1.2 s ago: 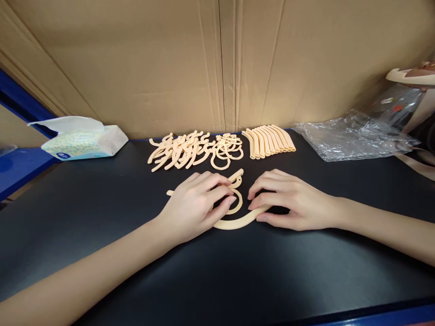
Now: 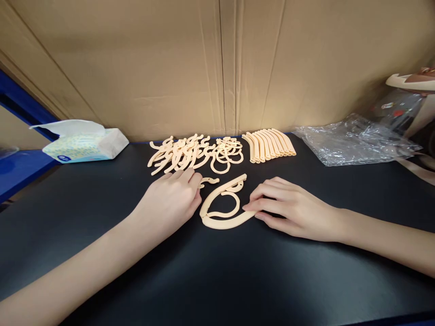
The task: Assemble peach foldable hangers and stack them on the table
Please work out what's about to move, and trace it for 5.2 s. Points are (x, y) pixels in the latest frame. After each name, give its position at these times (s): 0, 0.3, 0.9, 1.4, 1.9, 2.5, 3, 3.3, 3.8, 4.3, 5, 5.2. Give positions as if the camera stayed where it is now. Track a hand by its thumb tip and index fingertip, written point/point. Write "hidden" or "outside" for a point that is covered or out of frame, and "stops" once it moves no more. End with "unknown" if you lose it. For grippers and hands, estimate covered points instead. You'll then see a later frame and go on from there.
peach foldable hanger: (224, 204) (224, 209) (225, 210) (227, 210) (228, 209) (238, 209) (243, 208) (233, 209) (230, 206) (228, 203) (217, 205) (217, 207)
peach hanger extension with small hook: (203, 182) (207, 178) (212, 182) (221, 186) (229, 186) (243, 193) (249, 196) (265, 194) (273, 196) (278, 190) (269, 197) (268, 197)
left hand: (195, 187)/(197, 186) (202, 184)/(202, 185) (217, 189)/(216, 184) (220, 191)/(219, 188) (223, 195)/(223, 192) (233, 215)/(238, 211) (235, 224)/(246, 215) (224, 207)/(230, 213) (225, 198)/(230, 198) (223, 195)/(228, 195) (211, 192)/(221, 188) (220, 197)/(228, 187)
right hand: (259, 214)/(250, 214) (261, 217)/(240, 216) (259, 214)/(241, 213) (257, 219)/(244, 209) (260, 219)/(239, 202) (261, 213)/(241, 184) (260, 212)/(240, 187) (263, 197)/(251, 186) (261, 205)/(258, 205) (257, 204)/(272, 202) stops

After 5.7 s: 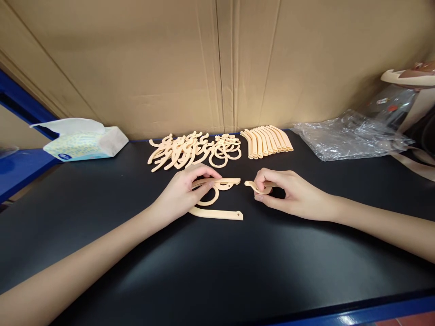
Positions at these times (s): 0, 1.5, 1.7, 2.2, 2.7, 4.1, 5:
peach foldable hanger: (214, 197) (238, 200) (237, 199) (236, 198) (238, 198) (239, 198) (239, 202)
peach hanger extension with small hook: (262, 189) (261, 191) (259, 193) (259, 194) (258, 196) (259, 197) (256, 205)
left hand: (219, 181)/(221, 180) (241, 211)/(238, 212) (239, 211)/(238, 209) (240, 210)/(244, 200) (239, 209)/(240, 203) (241, 211)/(235, 214) (239, 214)/(232, 218)
right hand: (257, 197)/(267, 196) (259, 196)/(251, 198) (257, 197)/(256, 202) (252, 204)/(261, 205) (253, 204)/(265, 208) (253, 207)/(264, 206) (254, 212)/(270, 210)

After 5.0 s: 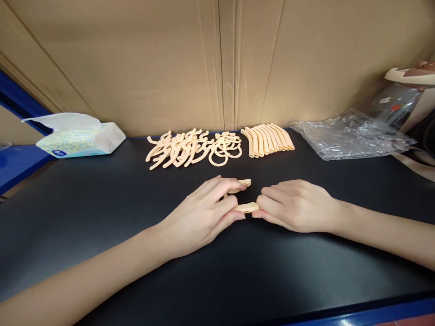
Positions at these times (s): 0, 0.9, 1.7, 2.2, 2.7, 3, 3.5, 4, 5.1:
peach foldable hanger: (241, 202) (229, 198) (227, 192) (225, 200) (224, 205) (224, 204) (229, 198) (235, 205) (247, 211)
peach hanger extension with small hook: (258, 205) (264, 199) (243, 185) (245, 198) (242, 217) (242, 216) (246, 204) (247, 195) (228, 213)
left hand: (241, 214)/(233, 218) (238, 223)/(232, 189) (229, 206)/(230, 186) (232, 217)/(231, 181) (234, 229)/(234, 177) (233, 224)/(234, 179) (231, 212)/(237, 185) (220, 192)/(238, 184) (230, 224)/(242, 183)
right hand: (256, 212)/(272, 210) (267, 202)/(263, 208) (261, 193)/(255, 201) (254, 225)/(252, 206) (258, 243)/(255, 228) (263, 225)/(255, 226) (269, 205)/(252, 211) (264, 193)/(253, 197) (255, 196)/(250, 183)

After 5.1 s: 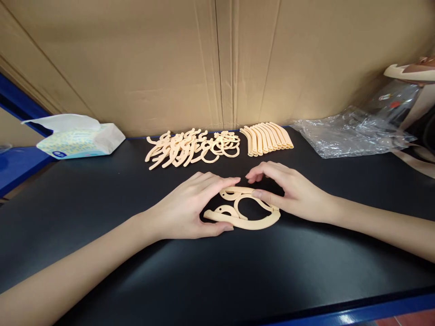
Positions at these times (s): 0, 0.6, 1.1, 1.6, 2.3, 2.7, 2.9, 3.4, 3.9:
peach foldable hanger: (245, 209) (243, 190) (243, 190) (241, 192) (240, 196) (204, 189) (179, 187) (174, 189) (174, 183)
peach hanger extension with small hook: (226, 212) (227, 199) (226, 200) (224, 201) (224, 205) (187, 195) (161, 194) (157, 195) (158, 188)
left hand: (229, 223)/(240, 182) (232, 208)/(233, 174) (230, 205)/(236, 175) (233, 210)/(238, 174) (232, 210)/(242, 177) (194, 202)/(209, 169) (170, 200)/(184, 168) (167, 200)/(178, 171) (169, 195)/(177, 167)
right hand: (253, 194)/(248, 182) (256, 188)/(258, 190) (255, 191)/(263, 194) (253, 194)/(267, 196) (251, 200)/(262, 202) (261, 169)/(250, 183) (256, 173)/(250, 186) (255, 176)/(251, 190) (253, 180)/(251, 193)

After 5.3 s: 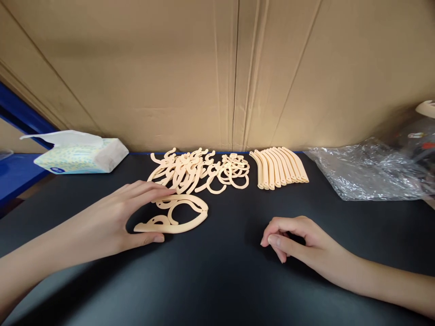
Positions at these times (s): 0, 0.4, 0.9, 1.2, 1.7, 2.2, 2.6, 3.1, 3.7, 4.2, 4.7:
peach foldable hanger: (176, 215) (156, 227) stops
left hand: (164, 235)/(176, 195) (161, 232)/(172, 193) (161, 238)/(172, 194) (179, 209)/(180, 195) (193, 186)/(185, 188) (195, 188)/(180, 189) (215, 218)/(211, 208) (236, 267)/(252, 244) stops
right hand: (264, 234)/(264, 252) (265, 235)/(264, 251) (270, 245)/(267, 256) (271, 249)/(266, 258) (275, 256)/(269, 263) (274, 259)/(270, 264) (273, 258)/(268, 261) (311, 187)/(300, 190) (296, 157)/(299, 152) (288, 160)/(291, 159) (290, 162)/(292, 160)

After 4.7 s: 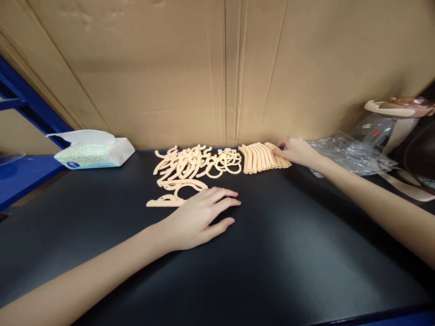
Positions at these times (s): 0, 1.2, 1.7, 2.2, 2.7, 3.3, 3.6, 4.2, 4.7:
curved peach hanger arm: (283, 156) (232, 186) (234, 186) (233, 185) (240, 189) (243, 186) stops
curved peach hanger arm: (279, 157) (229, 226) (228, 206) (233, 199) (238, 194) (242, 191) (243, 190) (244, 191) (247, 192)
left hand: (232, 220)/(242, 208) (204, 203)/(222, 201) (207, 191)/(221, 188) (219, 191)/(222, 191) (217, 192)/(221, 181) (219, 195)/(225, 190) stops
right hand: (274, 151)/(276, 151) (232, 208)/(242, 203) (246, 212)/(251, 217) (245, 208)/(250, 212) (242, 194)/(244, 189) (246, 188)/(247, 189) (248, 188)/(248, 189) (245, 190)/(247, 189) (236, 170)/(239, 169)

